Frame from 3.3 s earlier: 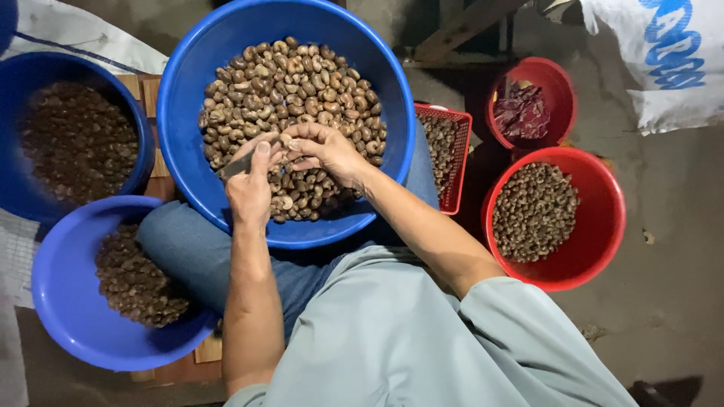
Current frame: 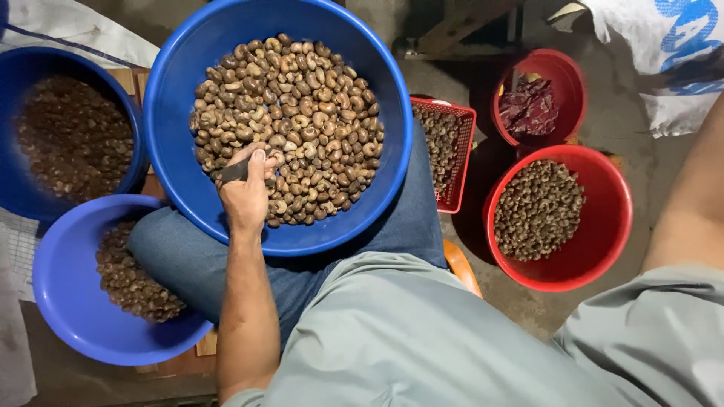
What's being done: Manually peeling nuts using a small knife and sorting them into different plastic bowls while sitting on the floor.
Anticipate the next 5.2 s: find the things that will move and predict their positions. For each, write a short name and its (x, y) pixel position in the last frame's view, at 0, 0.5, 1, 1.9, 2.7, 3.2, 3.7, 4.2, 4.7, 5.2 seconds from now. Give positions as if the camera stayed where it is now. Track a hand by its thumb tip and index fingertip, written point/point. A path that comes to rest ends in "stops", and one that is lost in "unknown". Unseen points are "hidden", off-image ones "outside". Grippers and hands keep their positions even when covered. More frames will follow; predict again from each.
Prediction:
small dark knife: (236, 171) (235, 170) (226, 171) (203, 170) (240, 163) (236, 162) (226, 170) (232, 170) (229, 171) (226, 172)
left hand: (259, 151)/(263, 144) (258, 152)/(262, 145) (244, 152)/(246, 139) (213, 143)/(218, 129) (261, 143)/(266, 133) (256, 137)/(260, 127) (248, 145)/(255, 133) stops

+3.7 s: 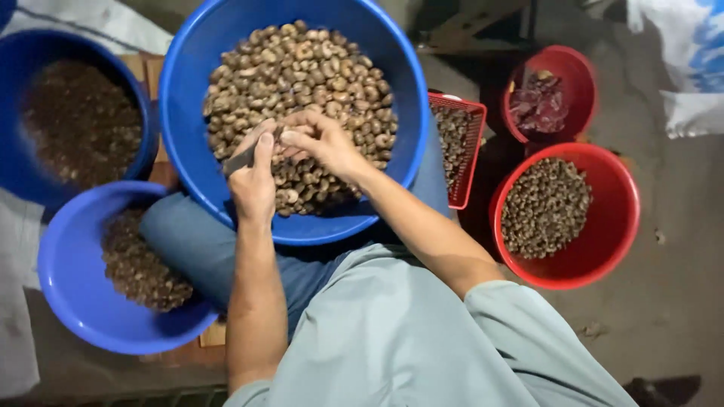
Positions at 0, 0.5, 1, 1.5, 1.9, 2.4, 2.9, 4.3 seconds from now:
small dark knife: (241, 161) (246, 161) (244, 162) (241, 163) (239, 162) (240, 162) (213, 170) (210, 163)
left hand: (264, 137)/(271, 125) (267, 137)/(272, 128) (267, 139)/(272, 128) (263, 140)/(270, 128) (261, 140)/(268, 128) (264, 140)/(273, 130) (231, 146)/(241, 136) (226, 141)/(231, 126)
right hand: (287, 136)/(286, 121) (288, 142)/(287, 119) (288, 142)/(286, 122) (288, 142)/(287, 126) (286, 146)/(288, 131) (289, 146)/(297, 138) (442, 109)/(440, 99) (273, 144)/(276, 136)

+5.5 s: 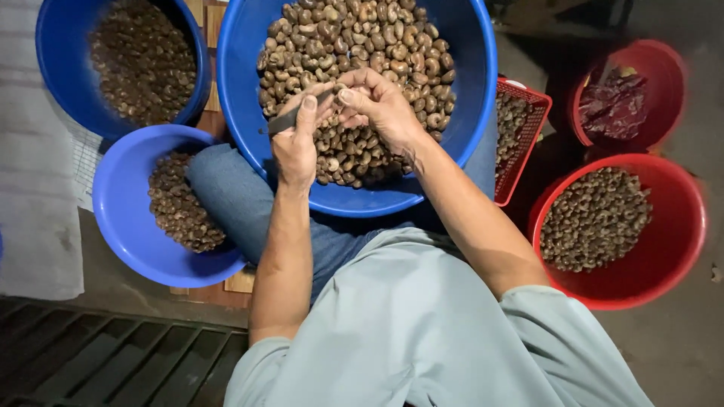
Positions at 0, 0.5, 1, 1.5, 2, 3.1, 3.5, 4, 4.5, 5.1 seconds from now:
small dark knife: (287, 119) (288, 120) (300, 123) (274, 115) (246, 131) (267, 125) (274, 126) (282, 127) (271, 124) (279, 129)
cashew nut: (339, 92) (340, 96) (345, 103) (492, 78) hidden hidden hidden hidden hidden hidden
left hand: (310, 102)/(321, 85) (312, 101)/(328, 87) (328, 108)/(336, 95) (298, 96)/(305, 82) (269, 114)/(274, 101) (290, 102)/(299, 93) (296, 100)/(306, 91) (308, 106)/(313, 97) (295, 102)/(308, 94) (304, 106)/(316, 92)
right hand: (345, 96)/(341, 83) (339, 107)/(339, 84) (340, 110)/(349, 91) (480, 84)/(496, 67) (519, 109)/(546, 102) (323, 102)/(321, 101) (329, 103)/(320, 91) (331, 98)/(318, 89) (328, 103)/(319, 84) (330, 105)/(325, 87)

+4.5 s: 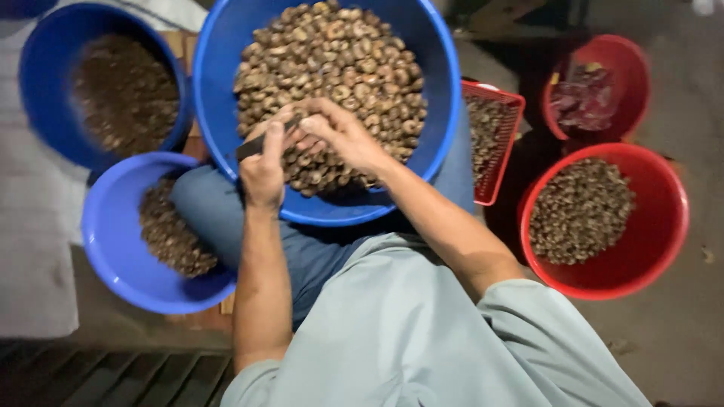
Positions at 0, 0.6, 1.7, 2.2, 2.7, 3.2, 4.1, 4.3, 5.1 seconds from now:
left hand: (276, 123)/(288, 115) (284, 126)/(295, 112) (259, 134)/(265, 120) (268, 133)/(270, 120) (277, 133)/(279, 122) (274, 131)/(284, 122) (278, 128)/(290, 118) (279, 129)/(287, 117) (288, 135)/(296, 123)
right hand: (308, 121)/(299, 104) (310, 123)/(304, 107) (482, 108)/(513, 94) (350, 134)/(332, 121) (331, 139)/(324, 126) (330, 132)/(325, 124) (308, 125)/(306, 109) (308, 122)/(308, 106) (311, 126)/(303, 104)

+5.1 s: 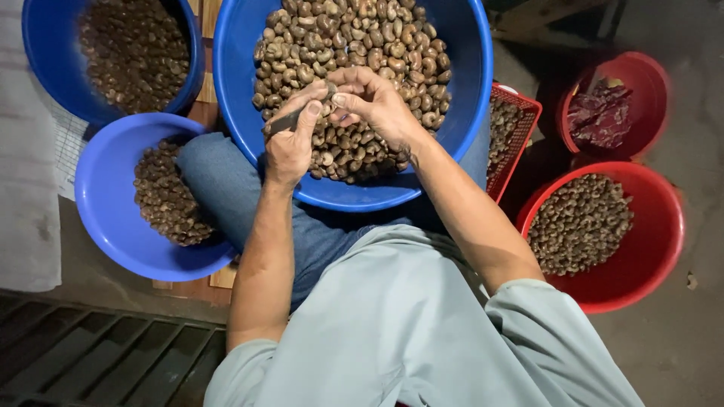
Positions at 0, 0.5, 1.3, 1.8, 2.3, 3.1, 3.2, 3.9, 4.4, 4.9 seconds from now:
cashew nut: (331, 97) (330, 101) (338, 98) (358, 78) (531, 94) hidden hidden hidden hidden hidden
left hand: (318, 106)/(327, 95) (313, 102)/(322, 90) (317, 106)/(326, 95) (309, 99)/(316, 85) (300, 101)/(305, 91) (311, 107)/(315, 97) (313, 109)/(317, 99) (314, 105)/(322, 97) (316, 97)/(327, 88) (311, 95)/(324, 87)
right hand: (339, 100)/(332, 77) (338, 107)/(330, 79) (341, 98)/(327, 81) (362, 80)/(353, 66) (534, 95)/(542, 77) (374, 128)/(354, 118) (373, 132)/(356, 122) (369, 127)/(361, 118) (341, 97)/(335, 85) (340, 105)/(334, 85)

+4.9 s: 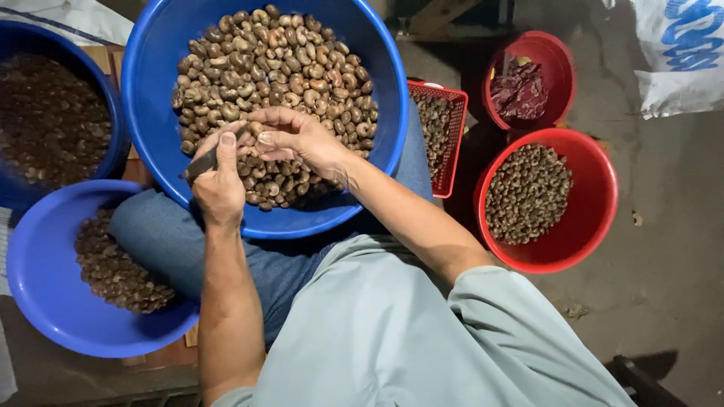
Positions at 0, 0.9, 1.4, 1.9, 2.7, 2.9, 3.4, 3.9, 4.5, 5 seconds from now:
cashew nut: (255, 131) (259, 135) (430, 80) hidden hidden hidden hidden hidden hidden hidden
cashew nut: hidden hidden hidden hidden (252, 128) (247, 126) (250, 132) (251, 136) (260, 134) (438, 81)
left hand: (224, 134)/(239, 122) (238, 140)/(250, 131) (223, 135)/(231, 124) (220, 136)/(224, 123) (223, 137)/(229, 124) (231, 139)/(237, 125) (234, 141)/(237, 122) (237, 142)/(247, 131) (237, 138)/(243, 123) (216, 134)/(225, 120)
right hand: (262, 136)/(253, 117) (266, 138)/(257, 117) (428, 91)/(429, 69) (351, 111)/(343, 92) (260, 132)/(256, 125) (261, 128)/(252, 121) (258, 136)/(254, 124) (259, 137)/(252, 125) (263, 140)/(257, 129) (434, 92)/(440, 77)

